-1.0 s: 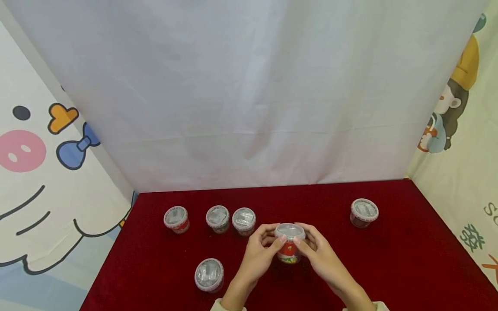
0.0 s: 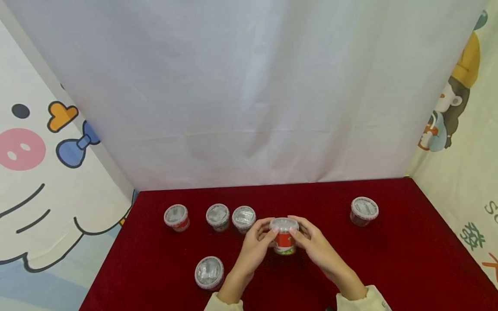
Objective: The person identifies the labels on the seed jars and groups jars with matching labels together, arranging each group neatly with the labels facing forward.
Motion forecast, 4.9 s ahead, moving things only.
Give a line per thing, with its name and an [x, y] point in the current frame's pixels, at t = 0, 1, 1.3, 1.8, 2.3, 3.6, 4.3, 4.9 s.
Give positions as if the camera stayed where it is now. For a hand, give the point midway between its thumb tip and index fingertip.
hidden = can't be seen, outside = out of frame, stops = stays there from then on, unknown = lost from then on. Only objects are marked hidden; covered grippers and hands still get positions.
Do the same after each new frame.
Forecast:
seed jar with red label: [284, 236] [281, 233] [280, 232] [256, 222] [220, 214] [189, 207] [189, 211] [190, 215]
left hand: [273, 220] [271, 218] [269, 217] [247, 209] [214, 204] [183, 203] [183, 208] [187, 210]
right hand: [284, 218] [281, 216] [279, 215] [256, 207] [222, 201] [190, 200] [190, 205] [193, 209]

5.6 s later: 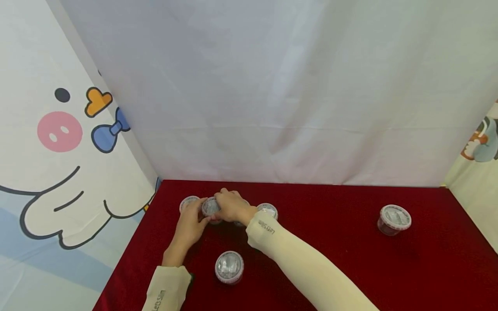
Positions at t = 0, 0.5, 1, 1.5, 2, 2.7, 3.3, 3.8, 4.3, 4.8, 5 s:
left hand: [208, 205] [208, 204] [218, 198] [242, 197] [271, 207] [304, 216] [321, 220] [335, 220] [350, 217] [360, 215] [362, 215]
right hand: [213, 204] [212, 201] [226, 190] [254, 192] [280, 198] [328, 208] [355, 212] [378, 214] [392, 216] [398, 215] [397, 214]

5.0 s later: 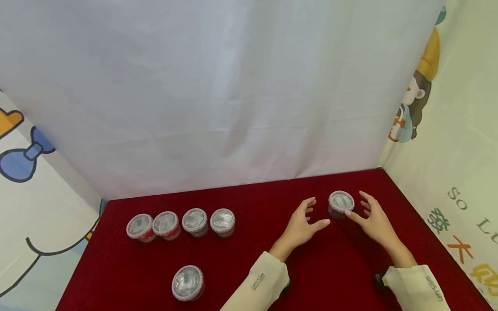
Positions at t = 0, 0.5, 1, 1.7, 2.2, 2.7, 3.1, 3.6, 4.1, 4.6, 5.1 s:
seed jar with purple label: [340, 205] [340, 205] [340, 205] [335, 206] [316, 215] [300, 219] [288, 222] [281, 228] [278, 232] [275, 234] [271, 234]
left hand: [314, 205] [321, 206] [326, 204] [319, 204] [303, 206] [291, 210] [280, 212] [272, 216] [267, 216] [266, 219] [262, 220]
right hand: [344, 200] [340, 202] [336, 201] [330, 202] [312, 207] [299, 211] [288, 211] [282, 214] [277, 214] [274, 215] [270, 216]

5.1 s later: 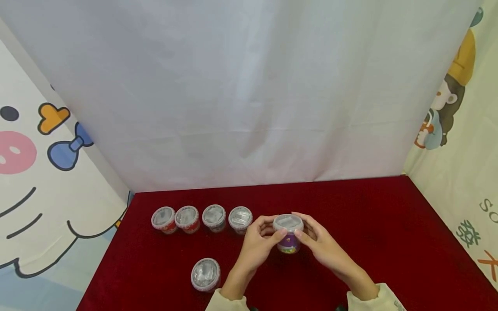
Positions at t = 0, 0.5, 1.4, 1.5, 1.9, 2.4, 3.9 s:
seed jar with purple label: [288, 233] [287, 235] [281, 237] [282, 237] [279, 237] [276, 240] [239, 263]
left hand: [278, 219] [276, 220] [272, 223] [271, 222] [270, 222] [266, 223] [233, 257]
right hand: [287, 217] [286, 217] [281, 218] [281, 218] [280, 217] [276, 220] [238, 252]

